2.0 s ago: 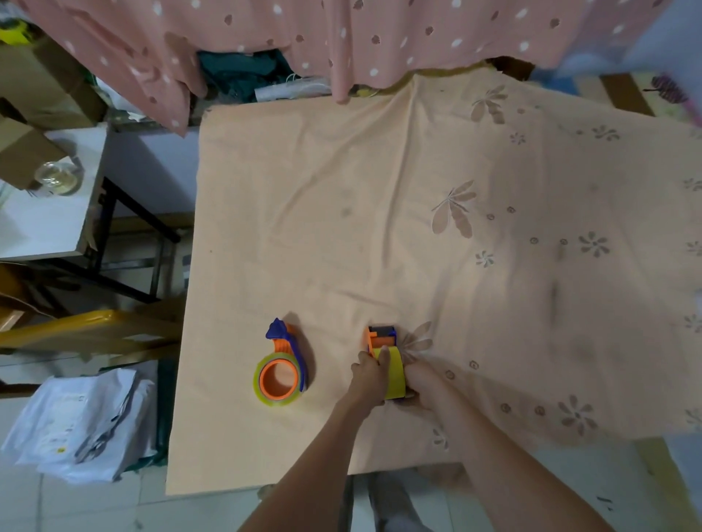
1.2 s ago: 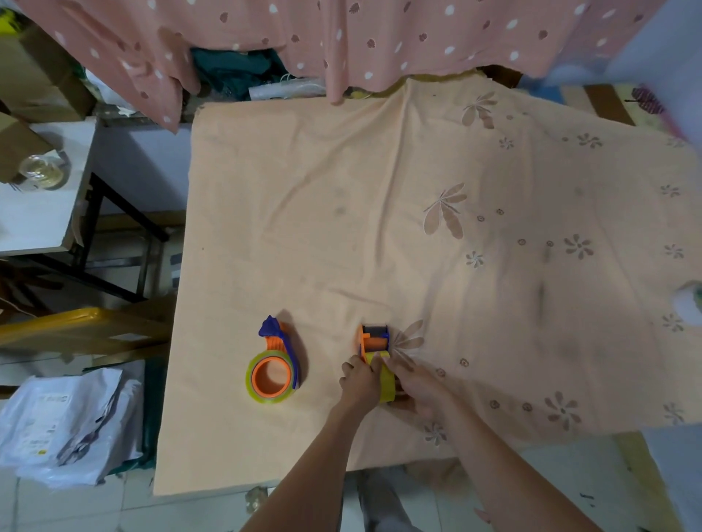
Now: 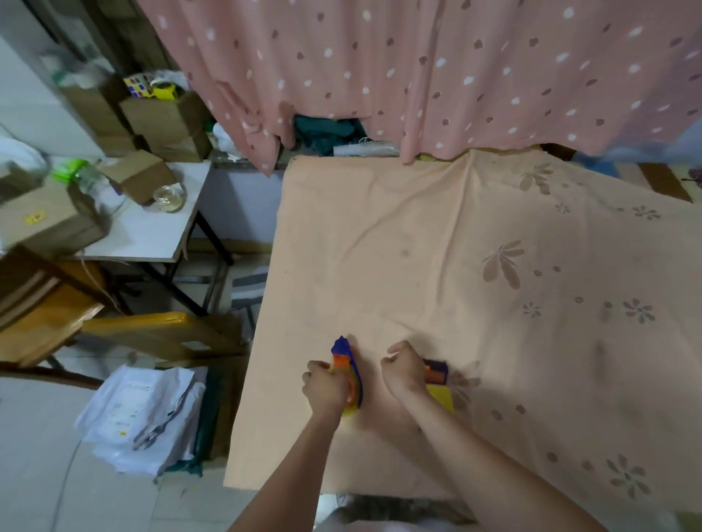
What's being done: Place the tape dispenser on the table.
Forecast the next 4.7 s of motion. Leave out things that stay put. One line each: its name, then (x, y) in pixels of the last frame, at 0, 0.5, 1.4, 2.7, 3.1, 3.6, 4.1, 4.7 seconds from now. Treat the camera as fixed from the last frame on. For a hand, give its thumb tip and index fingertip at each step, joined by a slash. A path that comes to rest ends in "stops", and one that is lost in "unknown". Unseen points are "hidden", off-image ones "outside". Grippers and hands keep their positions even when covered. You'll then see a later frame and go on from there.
orange and blue tape dispenser with yellow roll: (348, 377) (342, 381) (355, 342) (384, 332) (386, 331) (392, 330) (395, 338) (403, 341)
left hand: (333, 369)/(329, 369) (326, 383)/(322, 388) (369, 377)/(354, 335) (401, 371)/(382, 314) (401, 349)/(383, 314) (401, 323)/(387, 315) (399, 358)/(389, 319) (421, 336)/(406, 324)
right hand: (386, 363)/(388, 355) (349, 379)/(365, 373) (379, 325)/(369, 314) (379, 342)/(382, 336) (398, 316)/(395, 318) (406, 298)/(402, 303) (437, 272)/(424, 278) (418, 270)/(413, 273)

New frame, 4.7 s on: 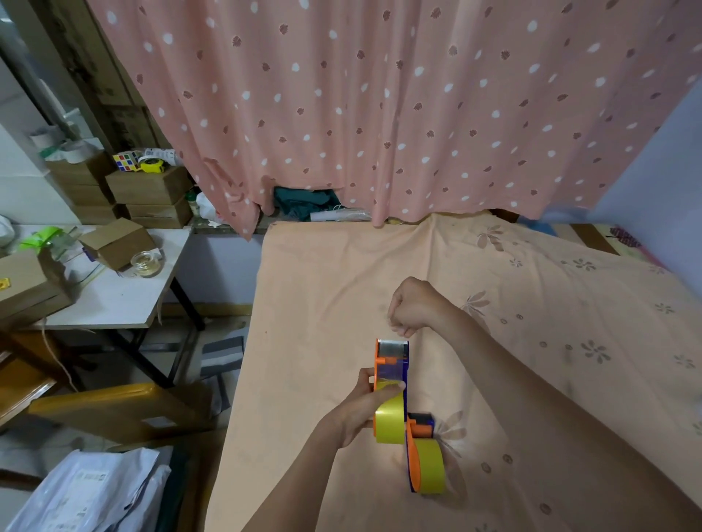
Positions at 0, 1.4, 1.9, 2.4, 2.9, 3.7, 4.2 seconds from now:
orange and blue tape dispenser with yellow roll: (389, 393) (375, 397) (360, 394) (350, 375) (347, 360) (350, 362) (360, 405)
strip of clear tape: (394, 332) (403, 328) (394, 321) (383, 310) (380, 322) hidden hidden
left hand: (407, 384)/(391, 375) (377, 401)/(384, 393) (348, 389)/(373, 392) (333, 357)/(375, 370) (326, 341)/(368, 352) (331, 345)/(370, 356) (358, 375)/(377, 396)
right hand: (399, 321)/(394, 324) (409, 316)/(409, 314) (401, 318)/(394, 320) (393, 307)/(386, 306) (384, 323)/(385, 321) (381, 340)/(370, 352) (363, 403)/(362, 398)

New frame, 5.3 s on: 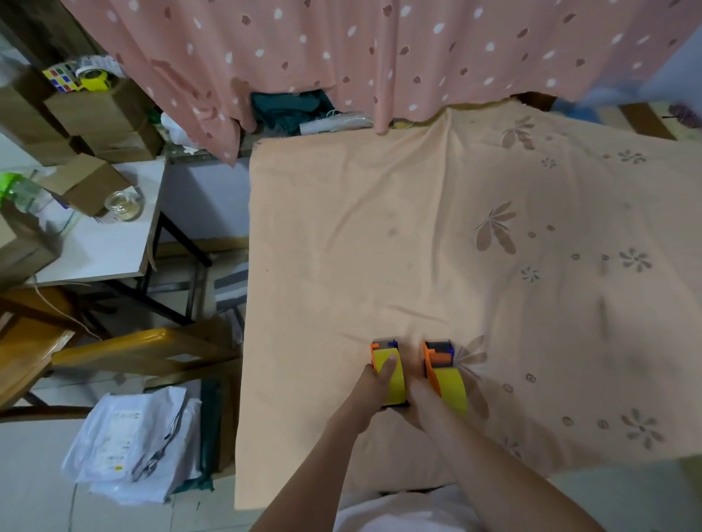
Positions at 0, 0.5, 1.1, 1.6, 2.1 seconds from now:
orange and blue tape dispenser with yellow roll: (388, 371) (388, 373) (390, 380) (388, 383) (387, 388)
left hand: (394, 354)/(392, 367) (394, 356)/(390, 368) (395, 370)/(386, 378) (391, 380)/(375, 377) (393, 381)/(387, 387)

